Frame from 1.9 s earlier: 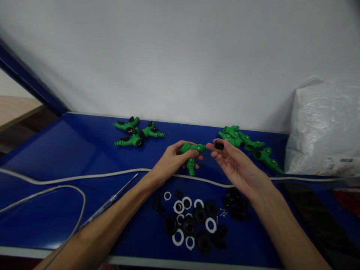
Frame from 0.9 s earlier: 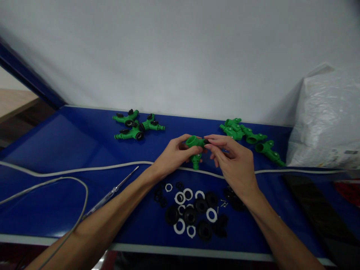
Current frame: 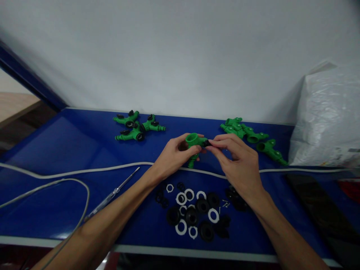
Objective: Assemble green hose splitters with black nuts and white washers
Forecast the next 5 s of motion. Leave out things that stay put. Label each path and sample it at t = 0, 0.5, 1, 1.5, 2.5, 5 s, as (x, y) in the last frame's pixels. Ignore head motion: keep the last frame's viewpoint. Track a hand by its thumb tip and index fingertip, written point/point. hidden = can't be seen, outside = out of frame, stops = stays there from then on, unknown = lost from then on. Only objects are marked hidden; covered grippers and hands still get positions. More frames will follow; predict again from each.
green Y-shaped hose splitter: (195, 145) (190, 138) (190, 138) (192, 139) (193, 143) (189, 148)
red-handled screwdriver: hidden hidden hidden (257, 192) hidden (289, 194)
left hand: (204, 147)/(205, 138) (201, 139)/(195, 149) (199, 138)/(193, 146) (200, 141)/(194, 148) (202, 143)/(205, 145) (201, 144)/(199, 145)
right hand: (210, 146)/(208, 146) (214, 155)/(206, 150) (227, 212)/(219, 208) (226, 205)/(221, 210) (207, 149)/(207, 151) (294, 206)/(282, 184)

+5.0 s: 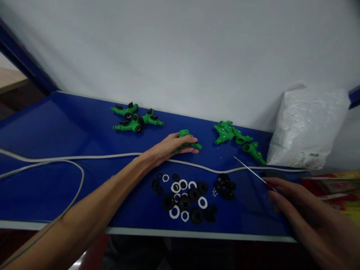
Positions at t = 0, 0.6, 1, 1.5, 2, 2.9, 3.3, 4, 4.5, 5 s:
green Y-shaped hose splitter: (187, 142) (188, 142) (188, 143) (188, 144) (188, 146) (187, 148) stops
red-handled screwdriver: (267, 184) (225, 142) (224, 143) (218, 143) (212, 138) (207, 132) (205, 128) (206, 134) (199, 136) (212, 135)
left hand: (198, 139)/(196, 140) (195, 135)/(197, 141) (196, 136)/(197, 142) (195, 137)/(195, 142) (194, 137)/(192, 140) (190, 137)/(190, 143) stops
right hand: (269, 191)/(261, 176) (231, 146)/(224, 140) (229, 145)/(223, 140) (225, 149)/(216, 145) (217, 142)/(209, 142) (207, 133)/(205, 137) (202, 133)/(204, 133) (206, 134)/(208, 136) (197, 134)/(199, 136) (210, 136)/(210, 137)

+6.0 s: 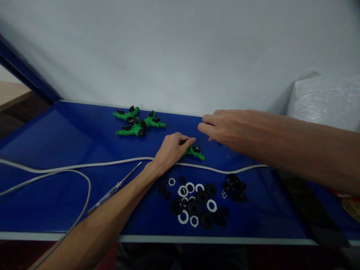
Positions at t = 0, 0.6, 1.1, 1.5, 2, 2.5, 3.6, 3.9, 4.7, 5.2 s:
green Y-shaped hose splitter: (192, 151) (191, 151) (192, 151) (191, 150) (191, 151) (192, 152) (192, 151) (192, 151) (183, 135) (182, 132)
small black valve knob: (196, 149) (196, 149) (196, 149) (196, 149) (195, 149) (195, 150) (196, 150) (197, 151) (191, 137) (190, 135)
red-handled screwdriver: (206, 138) (207, 139) (205, 141) hidden hidden hidden hidden (205, 142) (218, 143) (210, 146)
left hand: (195, 139)/(193, 146) (195, 139)/(194, 145) (194, 139)/(193, 145) (194, 139)/(193, 146) (194, 138)/(193, 145) (194, 140)/(194, 145) (195, 139)/(193, 145) (195, 139)/(190, 146) (190, 129)/(183, 126) (189, 126)/(190, 133)
right hand: (211, 139)/(206, 139) (214, 136)/(209, 139) (210, 139)/(213, 142) (211, 135)/(208, 140) (214, 135)/(207, 140) (211, 138)/(201, 141) (212, 138)/(201, 139) (209, 140)/(205, 143) (219, 146)/(214, 147) (229, 156)/(209, 145)

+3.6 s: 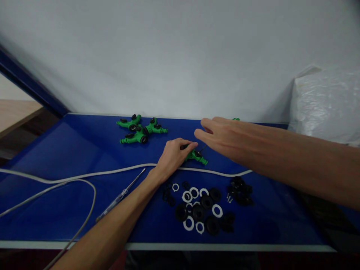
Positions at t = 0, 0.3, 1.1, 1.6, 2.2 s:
green Y-shaped hose splitter: (194, 155) (194, 155) (184, 140) (184, 137) (183, 137)
small black valve knob: (199, 154) (199, 155) (192, 141) stops
red-handled screwdriver: hidden (206, 146) (219, 146) (212, 150) (217, 155)
left hand: (196, 143)/(196, 149) (196, 143)/(192, 150) (191, 134)/(184, 131) (190, 131)/(192, 138) (191, 132)/(189, 134)
right hand: (213, 142)/(202, 144) (210, 144)/(206, 147) (221, 150)/(216, 150) (231, 160)/(211, 148) (218, 158)/(207, 151)

